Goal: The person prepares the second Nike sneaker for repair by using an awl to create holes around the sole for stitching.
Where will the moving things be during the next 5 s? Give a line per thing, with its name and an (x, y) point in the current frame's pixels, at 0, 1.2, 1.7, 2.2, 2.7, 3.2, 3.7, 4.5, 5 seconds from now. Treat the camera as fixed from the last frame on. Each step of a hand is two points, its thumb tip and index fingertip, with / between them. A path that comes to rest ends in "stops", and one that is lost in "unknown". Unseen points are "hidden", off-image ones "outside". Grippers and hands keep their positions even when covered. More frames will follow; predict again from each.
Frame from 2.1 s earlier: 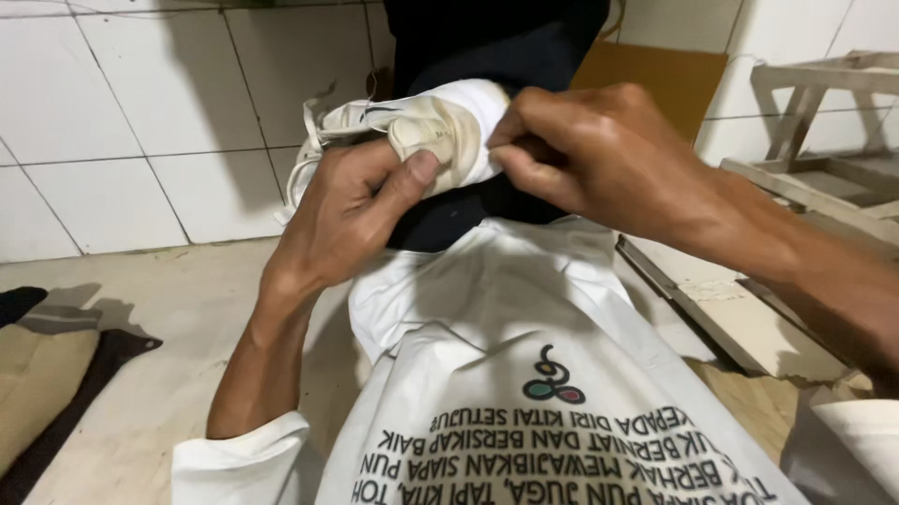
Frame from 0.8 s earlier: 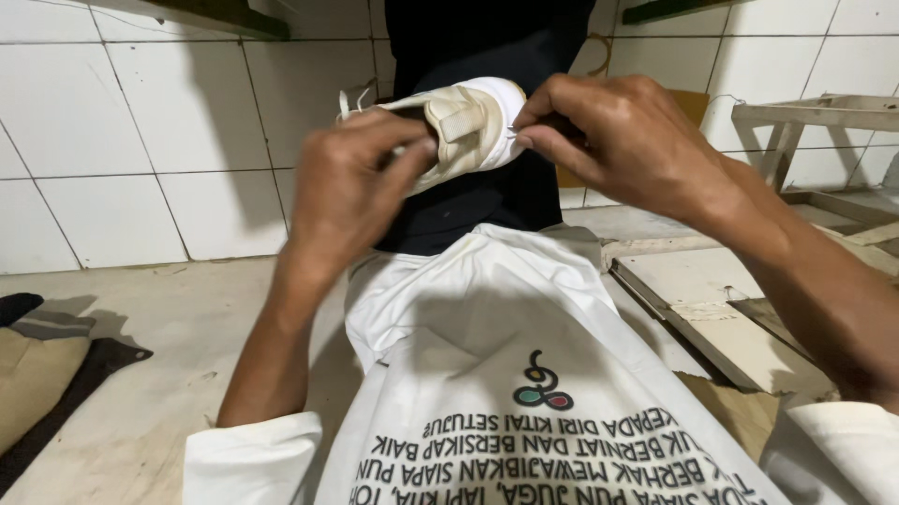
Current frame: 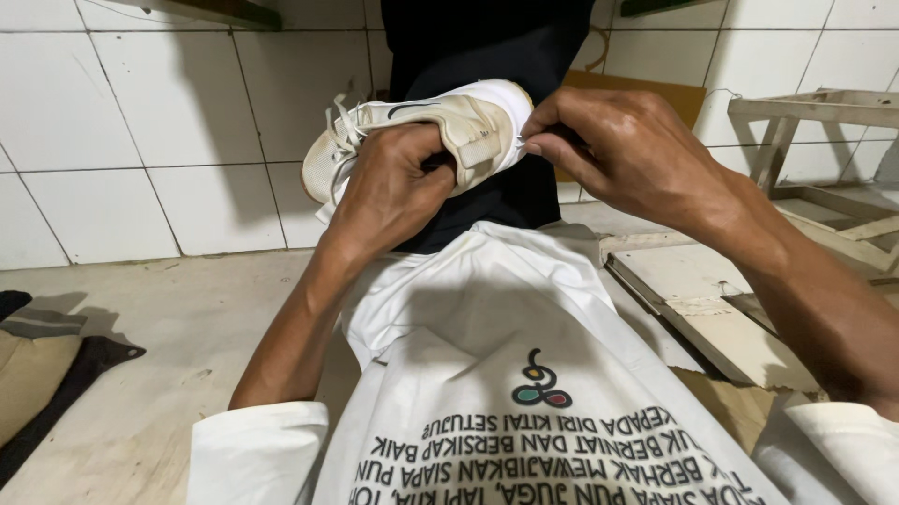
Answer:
white and beige Nike sneaker: (428, 119) (440, 119) (450, 122) (435, 119) (435, 118) (434, 125) (392, 148) (319, 86) (250, 119)
stitching awl: (527, 139) (552, 125) (538, 122) (592, 121) (567, 113) (598, 110) (563, 158) (531, 160) (489, 150)
white stitching thread: (520, 149) (531, 123) (528, 118) (531, 102) (538, 104) (524, 124) (487, 165) (488, 163) (463, 153)
left hand: (453, 161)/(481, 148) (436, 152)/(425, 167) (454, 136)/(432, 157) (443, 128)/(448, 118) (426, 133)/(433, 141) (403, 124)/(435, 147) (400, 131)/(353, 154) (426, 127)/(385, 139) (391, 126)/(386, 145)
right hand: (527, 147)/(531, 129) (522, 134)/(540, 70) (544, 131)/(521, 100) (582, 135)/(598, 114) (557, 113)/(571, 105) (552, 106)/(546, 110) (520, 165)/(515, 176) (504, 164)/(517, 179) (460, 164)/(456, 140)

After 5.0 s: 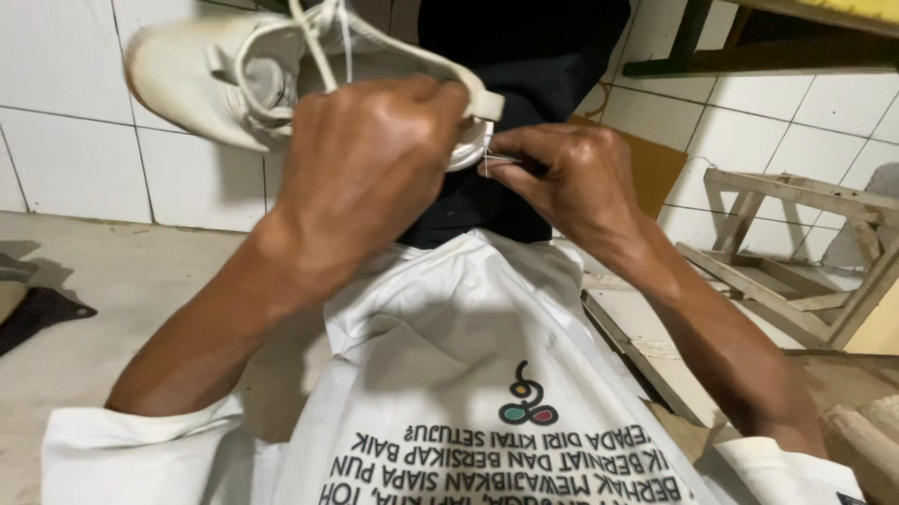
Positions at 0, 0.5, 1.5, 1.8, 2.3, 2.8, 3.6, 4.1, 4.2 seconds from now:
white and beige Nike sneaker: (302, 81) (412, 156) (510, 201) (558, 249) (529, 261) (436, 291) (489, 251) (496, 237) (495, 237)
stitching awl: (517, 160) (733, 157) (752, 194) hidden hidden hidden (598, 258) hidden hidden
white stitching thread: (492, 159) (586, 123) (633, 181) (606, 199) (581, 206) (532, 195) (541, 196) (556, 191) (555, 192)
left hand: (437, 116)/(429, 133) (416, 109)/(371, 152) (513, 243)/(500, 236) (544, 277)/(531, 277) (317, 150)/(344, 197) (425, 89)/(432, 133) (376, 44)/(381, 80) (395, 55)/(394, 80) (394, 56)/(394, 78)
right hand: (485, 169)/(487, 144) (729, 143)/(724, 146) (674, 193)/(671, 187) (636, 170)/(628, 157) (605, 181)/(592, 171) (462, 291)/(465, 287) (567, 223)/(574, 219) (567, 208)/(567, 207) (564, 210)/(566, 208)

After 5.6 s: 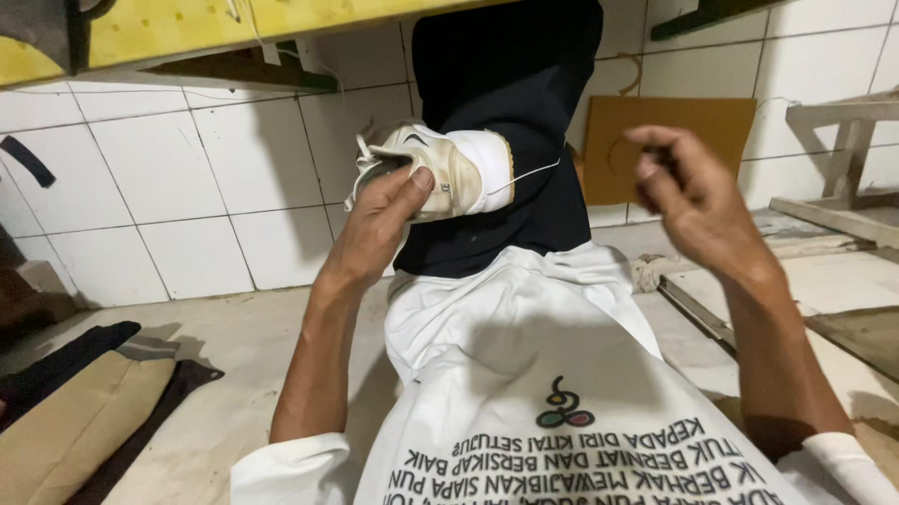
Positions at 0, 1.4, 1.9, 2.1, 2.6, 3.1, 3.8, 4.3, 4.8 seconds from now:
white and beige Nike sneaker: (442, 171) (441, 169) (442, 170) (444, 171) (434, 165) (422, 168) (432, 175) (431, 184) (436, 179)
stitching awl: (657, 157) (516, 195) (513, 196) (514, 197) (518, 200) (505, 196) (532, 204) (545, 202) (541, 201)
white stitching thread: (527, 175) (527, 175) (527, 175) (527, 175) (527, 175) (527, 175) (527, 175) (396, 227) (523, 201)
left hand: (428, 172)/(456, 184) (433, 173)/(413, 209) (433, 171)/(404, 207) (433, 173)/(405, 206) (453, 184)/(403, 215) (464, 190)/(415, 223) (476, 252)/(461, 194) (387, 226)/(394, 235) (468, 206)/(461, 230)
right hand: (649, 170)/(631, 139) (532, 212)/(504, 182) (529, 208)/(505, 184) (528, 207)/(507, 187) (532, 212)/(522, 197) (526, 206)/(521, 203) (533, 213)/(537, 203) (532, 207)/(539, 200) (528, 210)/(524, 164)

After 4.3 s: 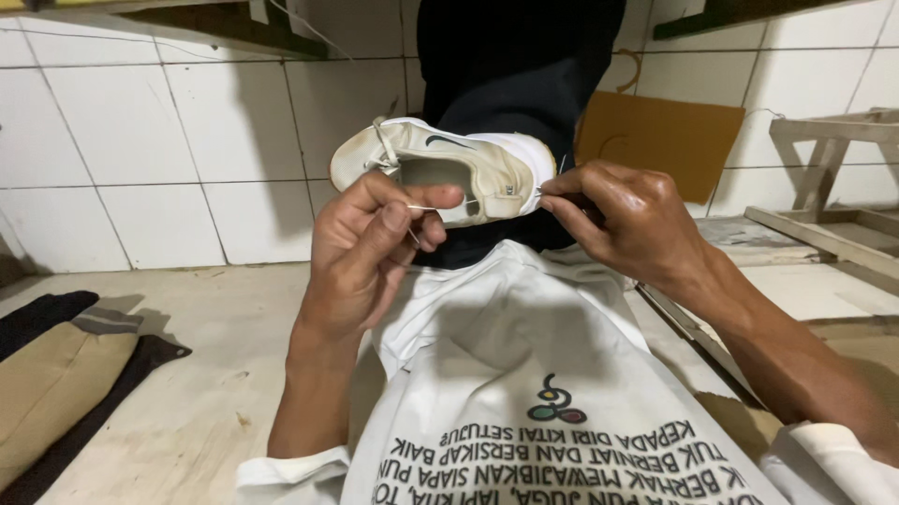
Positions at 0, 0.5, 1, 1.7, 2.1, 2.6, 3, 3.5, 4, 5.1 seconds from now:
white and beige Nike sneaker: (442, 168) (448, 163) (442, 160) (449, 156) (450, 160) (469, 165) (459, 167) (456, 170) (460, 169) (413, 199)
stitching awl: (559, 196) (555, 194) (555, 189) (571, 172) (561, 176) (654, 173) (613, 183) (596, 189) (580, 200) (562, 211)
white stitching thread: (426, 210) (542, 194) (549, 179) (560, 157) (549, 170) (601, 159) (569, 173) (564, 174) (563, 182) (567, 156)
left hand: (403, 209)/(408, 219) (478, 194)/(469, 218) (470, 210)/(477, 212) (458, 186)/(447, 199) (453, 193)/(444, 202) (476, 176)/(463, 198) (462, 180)/(449, 206) (464, 173)/(443, 204) (471, 173)/(445, 202) (406, 219)/(412, 220)
right hand: (545, 200)/(554, 193) (541, 203)/(542, 155) (544, 202)/(527, 139) (533, 181)/(564, 117) (535, 189)/(549, 116) (642, 162)/(627, 127) (585, 188)/(600, 159) (576, 189)/(578, 181) (563, 199)/(562, 195) (776, 175)/(780, 174)

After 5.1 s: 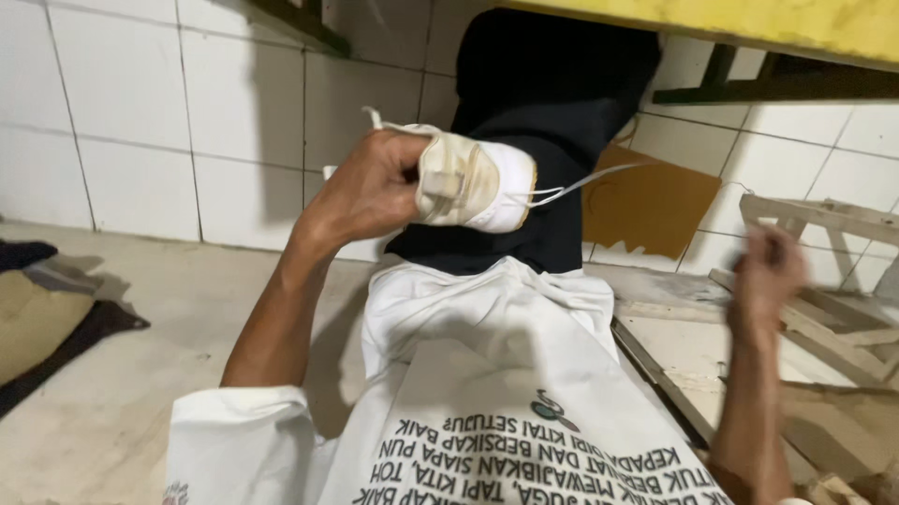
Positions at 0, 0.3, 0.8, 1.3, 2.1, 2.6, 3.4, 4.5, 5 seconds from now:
white and beige Nike sneaker: (449, 180) (475, 180) (566, 264) (527, 260) (528, 266) (454, 179) (468, 177) (470, 170) (462, 164)
stitching awl: (591, 212) (587, 213) (723, 230) (664, 232) (678, 254) (614, 203) (598, 202) (606, 207) (610, 213)
white stitching thread: (569, 187) (585, 199) (688, 234) (614, 204) (617, 205) (593, 194) (563, 181) (568, 186) (559, 168)
left hand: (439, 198)/(446, 199) (498, 216)/(497, 186) (565, 284)/(582, 257) (426, 207)/(447, 205) (414, 207)/(424, 191) (466, 247)/(472, 254) (459, 218)/(445, 207) (507, 187)/(478, 217) (488, 185)/(457, 209)
right hand: (754, 230)/(758, 230) (607, 208)/(569, 185) (675, 208)/(685, 195) (628, 201)/(630, 195) (634, 226)/(631, 224) (578, 169)/(572, 177) (572, 179)/(569, 182) (576, 187)/(578, 185) (588, 226)/(585, 174)

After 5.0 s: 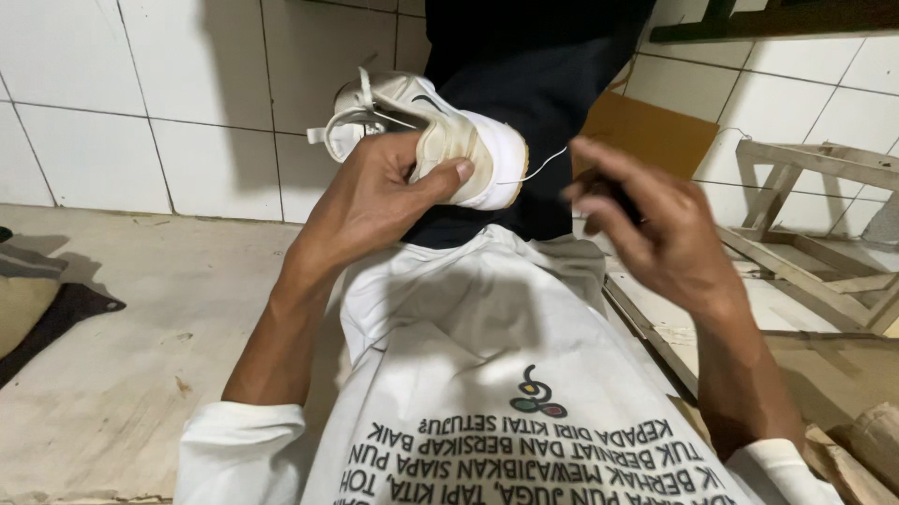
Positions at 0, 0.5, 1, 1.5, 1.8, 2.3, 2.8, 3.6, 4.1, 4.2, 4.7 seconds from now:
stitching awl: (604, 192) (524, 193) (519, 187) (515, 185) (515, 184) (516, 182) (529, 194) (544, 192) (542, 189) (541, 188) (533, 185)
left hand: (464, 163)/(429, 194) (461, 166)/(435, 197) (464, 169)/(421, 197) (461, 169)/(424, 198) (461, 169)/(424, 198) (463, 172)/(414, 195) (486, 192)/(434, 218) (476, 177)/(450, 207) (466, 172)/(463, 200) (464, 173)/(464, 200) (482, 183)/(468, 213)
right hand: (580, 207)/(577, 146) (524, 213)/(513, 176) (530, 205)/(513, 178) (528, 200)/(515, 173) (531, 196)/(513, 174) (535, 198)/(517, 170) (541, 215)/(537, 198) (539, 198)/(524, 174) (534, 195)/(517, 172) (533, 195)/(518, 172) (538, 200)/(538, 190)

